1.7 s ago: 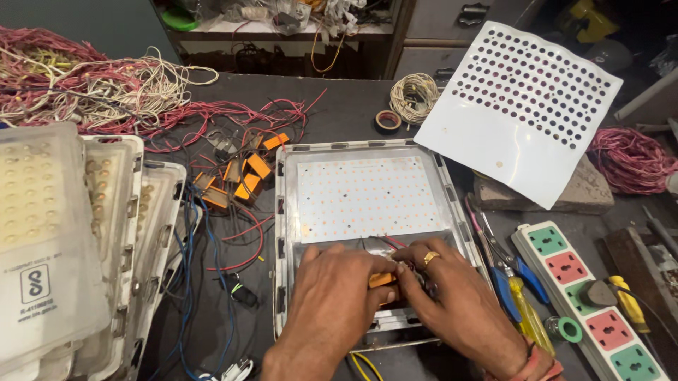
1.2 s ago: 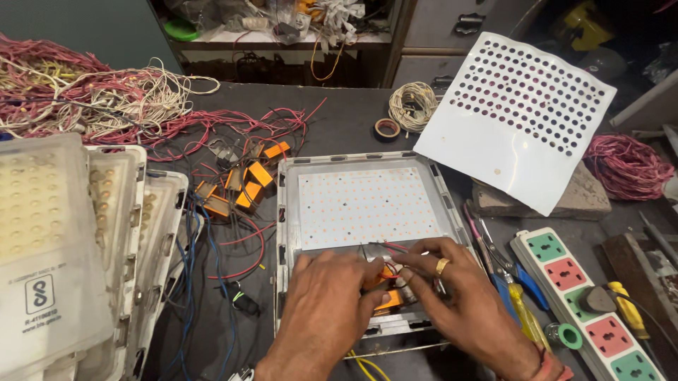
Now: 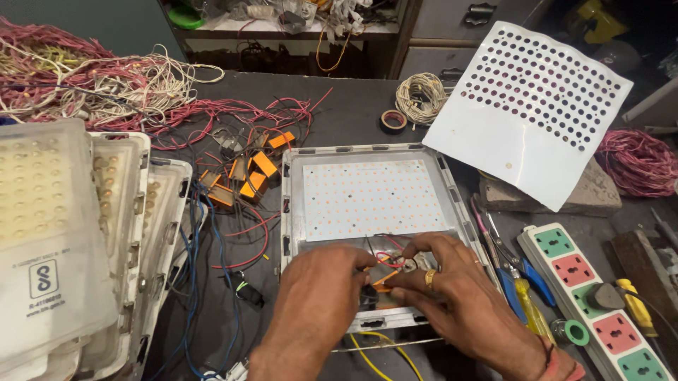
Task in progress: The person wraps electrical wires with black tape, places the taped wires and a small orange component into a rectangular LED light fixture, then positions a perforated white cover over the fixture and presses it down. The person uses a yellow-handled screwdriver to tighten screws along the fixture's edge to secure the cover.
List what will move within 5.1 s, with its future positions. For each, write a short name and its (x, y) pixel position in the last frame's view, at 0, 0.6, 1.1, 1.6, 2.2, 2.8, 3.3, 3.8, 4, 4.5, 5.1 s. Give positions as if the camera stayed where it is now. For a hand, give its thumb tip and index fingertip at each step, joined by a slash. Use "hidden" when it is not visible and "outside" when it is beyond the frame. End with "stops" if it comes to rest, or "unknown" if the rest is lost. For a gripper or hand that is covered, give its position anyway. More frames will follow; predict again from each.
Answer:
white perforated cover sheet: (529, 113) (529, 113) (529, 113) (529, 113) (529, 113) (527, 112) (609, 104) (423, 219) (406, 226) (424, 208) (413, 228)
small orange components with wires: (381, 284) (379, 293) (382, 294) (393, 289) (389, 290) (402, 279) (384, 289) (385, 314) stops
left hand: (363, 276)/(371, 261) (379, 292)/(376, 259) (381, 293)/(384, 263) (394, 278)/(385, 271) (375, 281)/(389, 254) (394, 284)/(398, 259) (376, 274)/(365, 245) (274, 197)/(312, 229) (299, 233)/(306, 258) (311, 267)/(313, 254) (316, 288)/(322, 276)
right hand: (398, 304)/(390, 280) (394, 296)/(388, 263) (398, 293)/(396, 259) (400, 279)/(404, 244) (400, 285)/(394, 254) (568, 162)/(615, 154) (655, 145)/(654, 131) (533, 202)/(500, 195) (486, 237)/(483, 229) (526, 220)/(494, 207) (506, 220)/(480, 206)

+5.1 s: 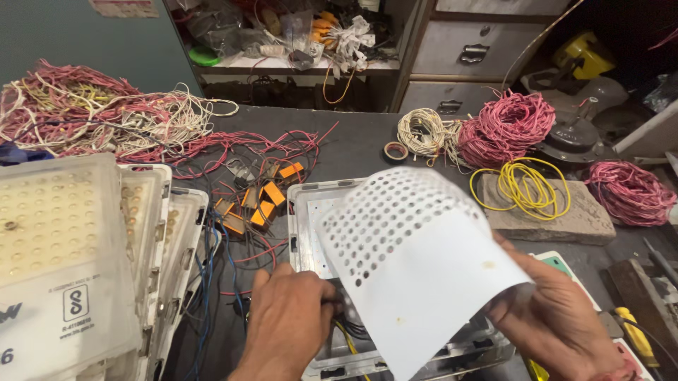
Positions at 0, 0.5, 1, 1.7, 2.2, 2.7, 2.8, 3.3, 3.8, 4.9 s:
white perforated cover sheet: (418, 254) (399, 247) (394, 245) (389, 251) (388, 267) (393, 272) (391, 272) (394, 278) (390, 292) (388, 284)
left hand: (327, 311)/(332, 300) (327, 313)/(319, 300) (340, 328)/(336, 296) (351, 343)/(342, 301) (328, 297)/(303, 243) (327, 299)/(316, 277) (327, 297)/(317, 275) (324, 304)/(315, 283) (324, 320)/(314, 303) (322, 305)/(312, 293)
right hand: (506, 246)/(482, 233) (470, 255)/(464, 244) (451, 257)/(475, 227) (449, 269)/(463, 233) (461, 274)/(462, 239) (462, 282)/(468, 255) (461, 284)/(465, 254) (466, 289)/(473, 273) (473, 303)/(472, 285) (457, 289)/(457, 268)

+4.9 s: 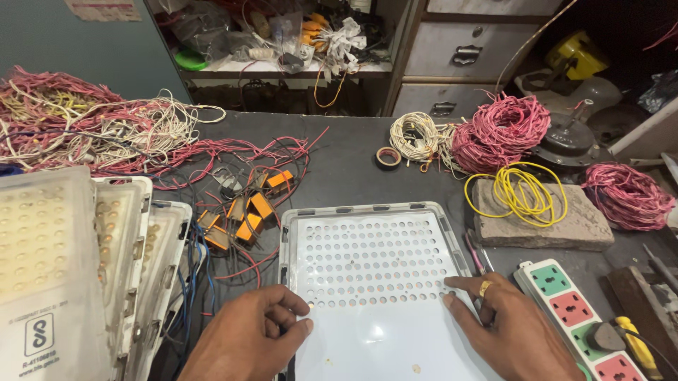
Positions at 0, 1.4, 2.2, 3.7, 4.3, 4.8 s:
left hand: (310, 329)/(299, 315) (351, 355)/(340, 319) (383, 320)/(351, 281) (395, 305)/(376, 258) (392, 304)/(373, 257) (391, 301)/(370, 255)
right hand: (452, 306)/(453, 283) (404, 333)/(425, 298) (394, 336)/(393, 282) (504, 226)/(503, 216) (465, 231)/(468, 230) (409, 258)/(406, 254)

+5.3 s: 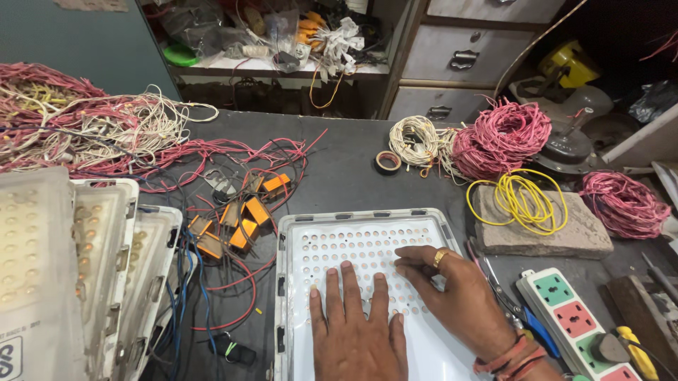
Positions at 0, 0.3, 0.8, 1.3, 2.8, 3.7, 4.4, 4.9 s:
yellow-handled screwdriver: hidden hidden hidden hidden (660, 255) (446, 243) stops
tiny metal screw: (396, 260) (394, 259) (392, 267) (395, 269) (402, 273) (397, 270) stops
right hand: (405, 275)/(402, 255) (406, 277)/(401, 259) (406, 278)/(400, 267) (411, 290)/(400, 271) outside (449, 244)/(472, 197) stops

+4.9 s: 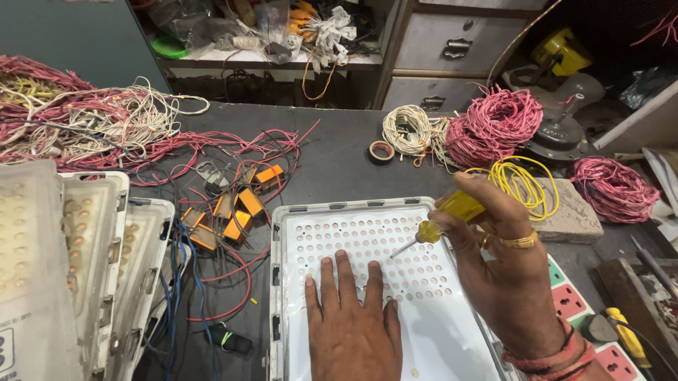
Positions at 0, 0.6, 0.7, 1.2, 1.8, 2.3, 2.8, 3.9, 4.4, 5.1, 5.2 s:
yellow-handled screwdriver: (438, 223) (442, 223) (443, 223) (443, 223) (234, 221) (75, 268) (335, 233) (439, 231) (421, 224) stops
left hand: (393, 305)/(371, 258) (395, 305)/(373, 257) (395, 306)/(373, 258) (395, 305)/(373, 258) (336, 311)/(316, 264) (337, 314)/(315, 269) (337, 315)/(316, 272) (390, 312)/(368, 264) stops
right hand: (440, 229)/(463, 181) (444, 228)/(469, 179) (444, 227)/(470, 178) (444, 227)/(470, 178) (217, 253)/(213, 185) (77, 292)/(52, 236) (332, 254)/(321, 195) (439, 230)/(465, 181) (435, 216)/(436, 164) (419, 214)/(431, 164) (425, 218)/(426, 164)

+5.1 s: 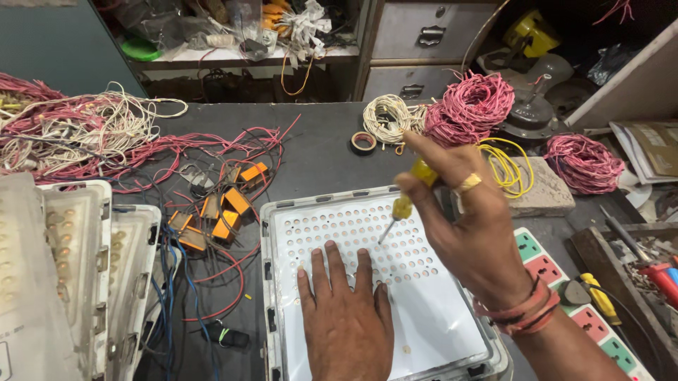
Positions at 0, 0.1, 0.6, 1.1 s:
yellow-handled screwdriver: (407, 200) (404, 197) (414, 195) (542, 241)
right hand: (401, 183)/(409, 132) (407, 186)/(404, 133) (412, 180)/(430, 134) (527, 249)/(560, 245)

